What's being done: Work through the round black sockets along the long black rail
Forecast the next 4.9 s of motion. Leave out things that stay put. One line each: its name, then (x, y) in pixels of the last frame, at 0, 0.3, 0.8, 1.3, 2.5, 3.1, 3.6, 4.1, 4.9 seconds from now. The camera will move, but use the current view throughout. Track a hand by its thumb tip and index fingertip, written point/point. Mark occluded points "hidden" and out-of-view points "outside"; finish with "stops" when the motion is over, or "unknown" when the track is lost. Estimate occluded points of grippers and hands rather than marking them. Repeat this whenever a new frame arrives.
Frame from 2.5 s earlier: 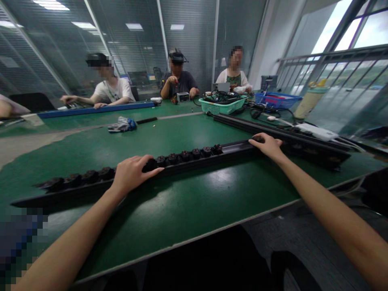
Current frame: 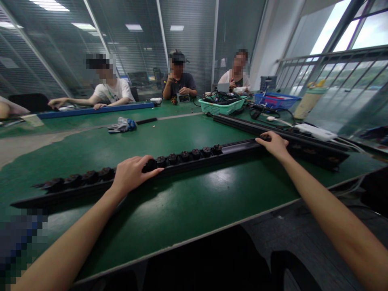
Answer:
round black socket: (265, 137) (267, 137) (271, 137) (274, 136) (282, 140) (284, 138) (296, 136) (282, 149) (283, 158)
right hand: (256, 139)/(260, 138) (258, 138)/(262, 138) (262, 138)/(267, 137) (265, 137)/(270, 137) (277, 142)/(278, 140) (278, 140)/(279, 138) (286, 137)/(290, 138) (275, 146)/(279, 143) (211, 150)/(215, 149)

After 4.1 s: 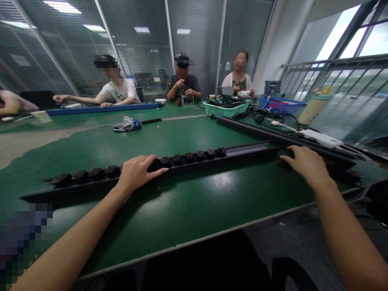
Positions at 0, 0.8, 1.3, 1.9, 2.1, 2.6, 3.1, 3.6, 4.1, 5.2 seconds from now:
round black socket: (287, 154) (288, 163) stops
round black socket: (221, 152) (221, 151) (221, 151) (222, 151) (222, 151) (223, 151) (223, 151) (224, 151) (227, 150) (229, 150)
right hand: (280, 151)/(284, 148) (215, 152)/(219, 151) (216, 152)/(219, 151) (216, 151)/(219, 151) (217, 151)/(220, 151) (218, 151)/(220, 151) (218, 151)/(219, 148) (219, 151)/(221, 148) (221, 151)/(224, 148) (224, 151)/(227, 148)

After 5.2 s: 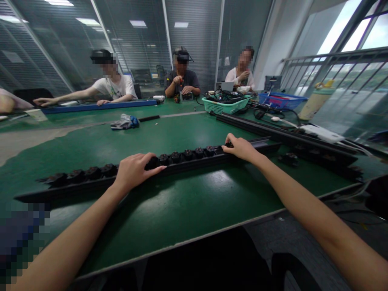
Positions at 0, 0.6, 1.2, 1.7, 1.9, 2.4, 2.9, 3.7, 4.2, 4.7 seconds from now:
round black socket: (229, 146) (229, 146) (232, 146) (233, 146) (234, 145) (234, 145) (234, 145) (237, 145) stops
right hand: (223, 148)/(226, 144) (223, 148)/(227, 145) (226, 148)/(229, 145) (227, 147)/(230, 145) (227, 147)/(231, 144) (227, 147)/(231, 143) (227, 146)/(234, 144) (230, 145)/(237, 143) stops

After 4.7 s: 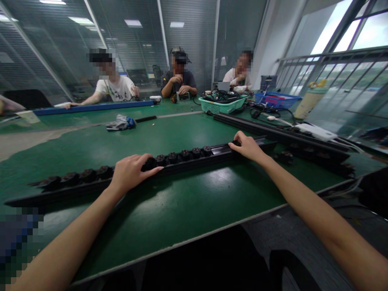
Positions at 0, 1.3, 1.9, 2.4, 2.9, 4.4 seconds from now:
round black socket: (236, 144) (240, 142) (242, 142) (244, 142) (244, 141) (246, 141)
right hand: (229, 144)/(236, 142) (233, 144)/(240, 141) (235, 144)/(241, 140) (236, 144)/(242, 140) (236, 144)/(241, 141) (239, 143)/(243, 140)

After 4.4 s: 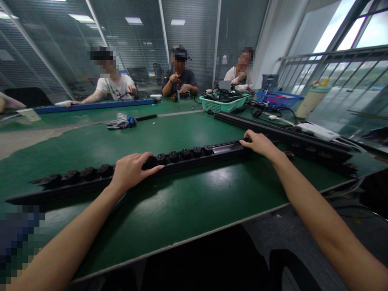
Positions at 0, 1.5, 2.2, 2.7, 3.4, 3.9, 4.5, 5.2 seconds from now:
round black socket: (248, 140) (254, 138) (256, 138) (258, 138) (260, 137) (261, 137) (262, 136) (264, 136)
right hand: (241, 142)/(244, 139) (246, 140)/(252, 139) (249, 140)/(254, 139) (250, 139)/(255, 138) (252, 139)/(258, 137) (253, 138)/(259, 137) (255, 138)/(261, 136) (256, 137)/(263, 136)

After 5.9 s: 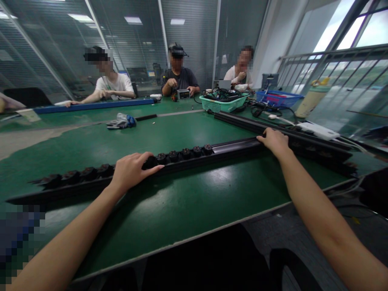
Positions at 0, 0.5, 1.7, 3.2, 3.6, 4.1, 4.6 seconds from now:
round black socket: (265, 135) (267, 134) (271, 134) (285, 129) (263, 128) (257, 133) hidden
right hand: (258, 136)/(264, 135) (259, 136)/(265, 134) (264, 135)/(271, 134) (279, 128)/(284, 126) (259, 130)/(259, 125) (256, 131)/(254, 134) (224, 141)/(217, 134)

